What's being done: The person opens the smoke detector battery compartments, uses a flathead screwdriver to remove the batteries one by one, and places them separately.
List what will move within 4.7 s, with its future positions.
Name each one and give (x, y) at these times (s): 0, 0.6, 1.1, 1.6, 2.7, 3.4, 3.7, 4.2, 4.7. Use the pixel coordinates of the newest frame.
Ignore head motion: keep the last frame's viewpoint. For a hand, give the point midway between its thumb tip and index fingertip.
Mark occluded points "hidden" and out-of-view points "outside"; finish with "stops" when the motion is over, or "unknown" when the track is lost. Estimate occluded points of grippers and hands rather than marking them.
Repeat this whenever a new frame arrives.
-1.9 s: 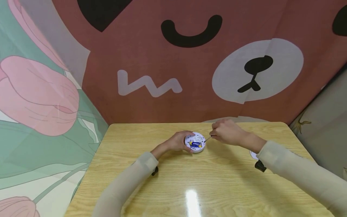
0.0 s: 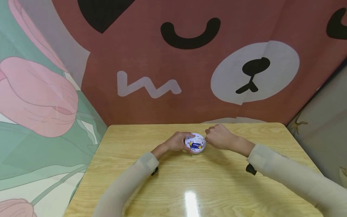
yellow-handled flathead screwdriver: (212, 142) (214, 143) (215, 145) (216, 147) (215, 146) (220, 139) (224, 133) (228, 127) (230, 124)
right hand: (211, 141) (212, 144) (212, 145) (212, 148) (212, 147) (217, 140) (222, 135) (226, 129) (228, 125)

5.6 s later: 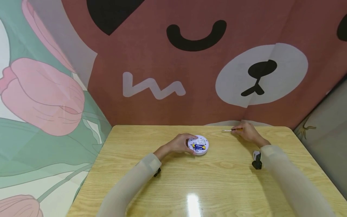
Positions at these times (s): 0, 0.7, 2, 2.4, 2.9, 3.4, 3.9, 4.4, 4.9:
right hand: (234, 131) (234, 133) (231, 133) (228, 134) (222, 137) (216, 139) (210, 143) (204, 146) (200, 148)

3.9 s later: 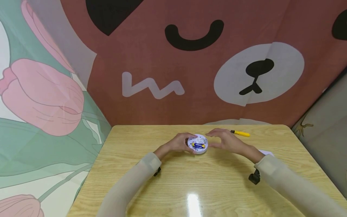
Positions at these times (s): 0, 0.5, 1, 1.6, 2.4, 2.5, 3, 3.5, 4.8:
blue and yellow battery: (200, 145) (200, 145) (200, 145) (201, 146) (203, 147) (204, 147) (204, 147) (206, 144) (224, 142)
right hand: (209, 141) (203, 144) (199, 147) (199, 148) (201, 149) (202, 149) (203, 149) (204, 146) (222, 143)

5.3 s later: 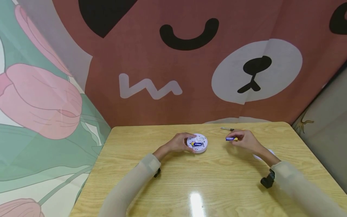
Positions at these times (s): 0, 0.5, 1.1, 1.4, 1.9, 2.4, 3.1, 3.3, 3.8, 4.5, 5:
blue and yellow battery: (232, 139) (240, 138) (247, 137) (249, 138) stops
right hand: (230, 140) (238, 139) (245, 139) (247, 139) (249, 141) (249, 141) (249, 141) (250, 141) (251, 138) (239, 134) (227, 136)

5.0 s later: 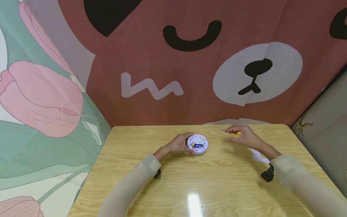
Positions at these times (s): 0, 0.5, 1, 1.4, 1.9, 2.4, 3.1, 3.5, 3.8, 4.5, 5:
blue and yellow battery: (197, 146) (197, 146) (197, 146) (197, 146) (197, 146) (197, 145) (198, 145) (198, 144) (198, 144) (200, 143) (204, 142)
right hand: (227, 137) (217, 138) (208, 140) (204, 141) (201, 143) (197, 145) (195, 146) (194, 147) (195, 146) (196, 145) (201, 143)

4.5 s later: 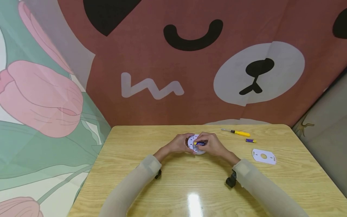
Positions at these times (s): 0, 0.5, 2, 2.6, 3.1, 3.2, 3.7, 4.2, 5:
blue and yellow battery: (200, 143) (204, 142) (220, 141) (227, 139) (230, 138) (231, 137) stops
right hand: (197, 145) (202, 143) (217, 141) (224, 139) (228, 138) (229, 137) stops

